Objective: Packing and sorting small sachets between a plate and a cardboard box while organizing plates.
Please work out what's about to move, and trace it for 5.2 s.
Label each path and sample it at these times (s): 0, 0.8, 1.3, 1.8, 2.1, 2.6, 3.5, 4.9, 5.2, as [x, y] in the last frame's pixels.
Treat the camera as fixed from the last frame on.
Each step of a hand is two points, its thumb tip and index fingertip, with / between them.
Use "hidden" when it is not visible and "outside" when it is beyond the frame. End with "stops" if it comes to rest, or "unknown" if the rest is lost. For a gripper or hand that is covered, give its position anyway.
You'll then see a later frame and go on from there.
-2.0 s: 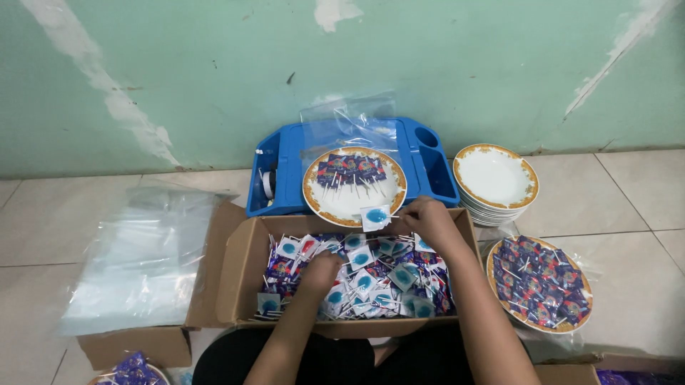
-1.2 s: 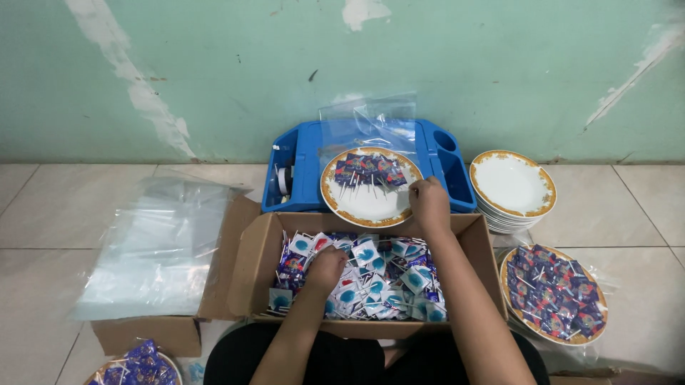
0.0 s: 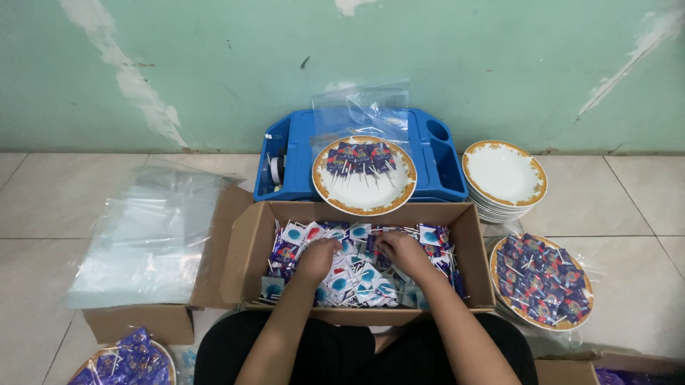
wrapped lollipop sachet: hidden [385, 252] [388, 207] [371, 188] [369, 186] [378, 184] stops
wrapped lollipop sachet: hidden [320, 235] [327, 237] [328, 235] [329, 240] [323, 237] [289, 215] [358, 184] [361, 187]
left hand: [333, 249]/[340, 248] [326, 238]/[325, 236] [325, 245]/[324, 230] [325, 243]/[324, 230] [326, 244]/[328, 234] [323, 242]/[320, 231] [286, 229]/[279, 225] [356, 191]/[360, 187] [363, 198]/[362, 195]
right hand: [380, 247]/[377, 245] [389, 252]/[385, 245] [398, 213]/[398, 206] [378, 193]/[379, 193] [382, 197]/[379, 189] [398, 271]/[400, 251] [401, 250]/[396, 242] stops

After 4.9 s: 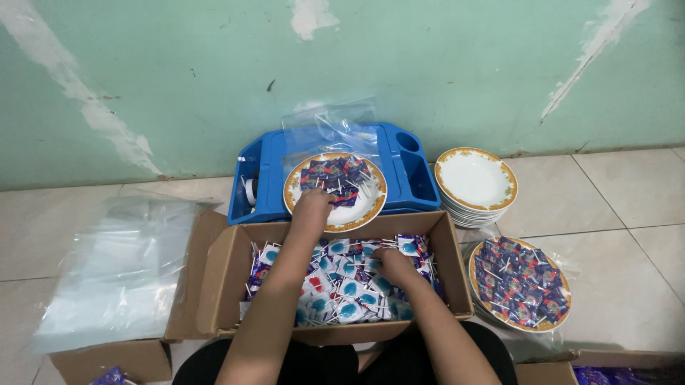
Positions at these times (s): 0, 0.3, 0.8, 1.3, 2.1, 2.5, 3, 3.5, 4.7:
wrapped lollipop sachet: hidden hidden hidden [370, 260] [375, 207] [367, 198] stops
wrapped lollipop sachet: hidden hidden hidden hidden [310, 251] [314, 252] [314, 255] [315, 259] [323, 204]
left hand: [330, 206]/[334, 202] [336, 213]/[335, 210] [318, 250]/[313, 230] [324, 273]/[332, 266] [309, 256]/[309, 244] [309, 257]/[311, 244] [313, 256]/[311, 246] [313, 258]/[315, 251] [324, 209]/[329, 208]
right hand: [380, 264]/[371, 256] [379, 265]/[371, 258] [380, 260]/[373, 251] [376, 262]/[371, 252] [382, 213]/[379, 209] [373, 203]/[368, 200] [397, 220]/[394, 207] [372, 272]/[354, 255] [366, 274]/[360, 262]

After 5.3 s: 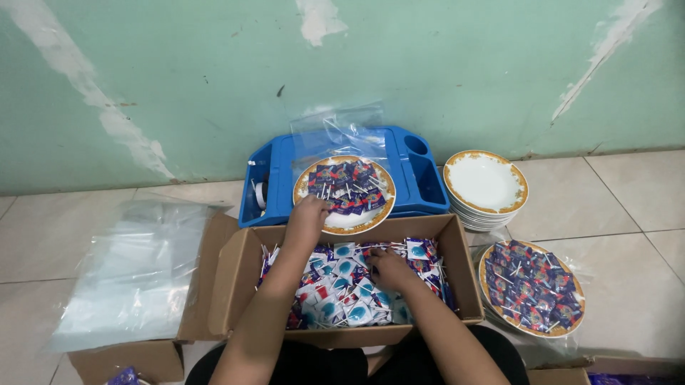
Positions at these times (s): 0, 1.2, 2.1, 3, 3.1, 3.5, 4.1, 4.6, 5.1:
wrapped lollipop sachet: hidden [365, 262] [341, 204] [335, 205] stops
wrapped lollipop sachet: hidden hidden [309, 257] [317, 255] [316, 254] [312, 255] [305, 220] [322, 205] [319, 204]
left hand: [328, 212]/[328, 209] [335, 285]/[341, 280] [303, 259]/[311, 253] [312, 259]/[311, 248] [311, 260]/[311, 248] [308, 261]/[309, 249] [298, 231]/[305, 224] [315, 211]/[322, 209] [312, 234]/[314, 223]
right hand: [373, 276]/[366, 263] [372, 273]/[365, 265] [345, 221]/[339, 211] [387, 223]/[384, 221] [401, 239]/[402, 239] [387, 277]/[378, 255] [382, 269]/[379, 258] [383, 269]/[378, 258] [381, 259]/[380, 255]

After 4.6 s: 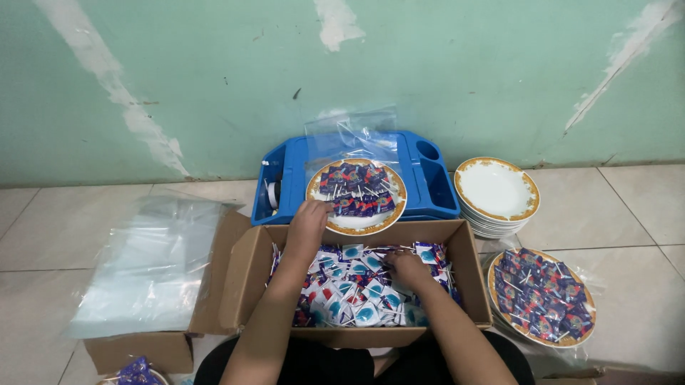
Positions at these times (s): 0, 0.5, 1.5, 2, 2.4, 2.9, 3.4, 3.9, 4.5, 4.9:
wrapped lollipop sachet: hidden hidden [367, 264] [378, 218] [380, 225] [382, 211] stops
wrapped lollipop sachet: hidden hidden hidden hidden hidden hidden [324, 265] [321, 253] [326, 224] [328, 215]
left hand: [326, 212]/[333, 210] [323, 233]/[325, 223] [329, 275]/[327, 274] [329, 267]/[331, 260] [329, 269]/[330, 262] [327, 266]/[327, 258] [321, 265]/[327, 266] [324, 262]/[327, 258] [316, 232]/[325, 223] [330, 225]/[331, 216]
right hand: [390, 272]/[386, 261] [389, 262]/[388, 258] [373, 269]/[370, 265] [398, 217]/[393, 211] [394, 228]/[388, 224] [388, 220]/[384, 217] [381, 264]/[371, 257] [380, 273]/[375, 262] [383, 271]/[377, 263] [382, 270]/[376, 268]

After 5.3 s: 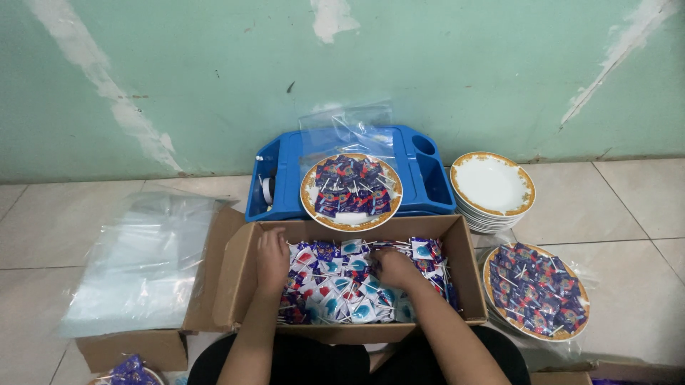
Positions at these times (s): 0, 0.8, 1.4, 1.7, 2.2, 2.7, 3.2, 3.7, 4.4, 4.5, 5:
wrapped lollipop sachet: [374, 262] [380, 217] [363, 217] stops
wrapped lollipop sachet: hidden [288, 250] [284, 245] [286, 243] [292, 238] [299, 243] [339, 227] [345, 218] stops
left hand: [281, 240]/[284, 229] [290, 249]/[285, 249] [284, 251]/[280, 237] [287, 255]/[275, 234] [285, 248]/[286, 238] [297, 249]/[298, 240] [336, 233]/[340, 227] [352, 234]/[351, 223] [314, 247]/[316, 242] [324, 257]/[331, 250] [325, 275]/[331, 273]
right hand: [377, 269]/[372, 261] [389, 227]/[386, 219] [369, 223]/[364, 218] [362, 228]/[366, 215] [414, 233]/[414, 228] [364, 281]/[357, 272] [370, 273]/[367, 275] [369, 276]/[366, 274] [370, 272]/[368, 269] [369, 273]/[369, 270] [366, 277]/[354, 261]

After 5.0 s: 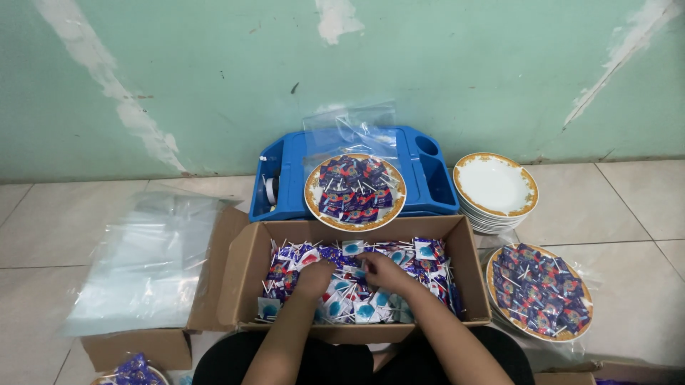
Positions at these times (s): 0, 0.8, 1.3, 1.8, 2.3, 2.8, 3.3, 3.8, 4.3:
wrapped lollipop sachet: [364, 265] [355, 222] [349, 217] [356, 214] [363, 216] stops
wrapped lollipop sachet: hidden hidden hidden hidden hidden [399, 251] [396, 256] [389, 265] [382, 221]
left hand: [328, 275]/[333, 272] [334, 263]/[329, 255] stops
right hand: [369, 277]/[356, 261] [360, 228]/[357, 223] [342, 227]/[342, 224] [343, 237]/[345, 220] [418, 249]/[412, 246] [399, 263]/[400, 257] [393, 261]/[391, 253] [392, 281]/[381, 258] [396, 225]/[396, 219]

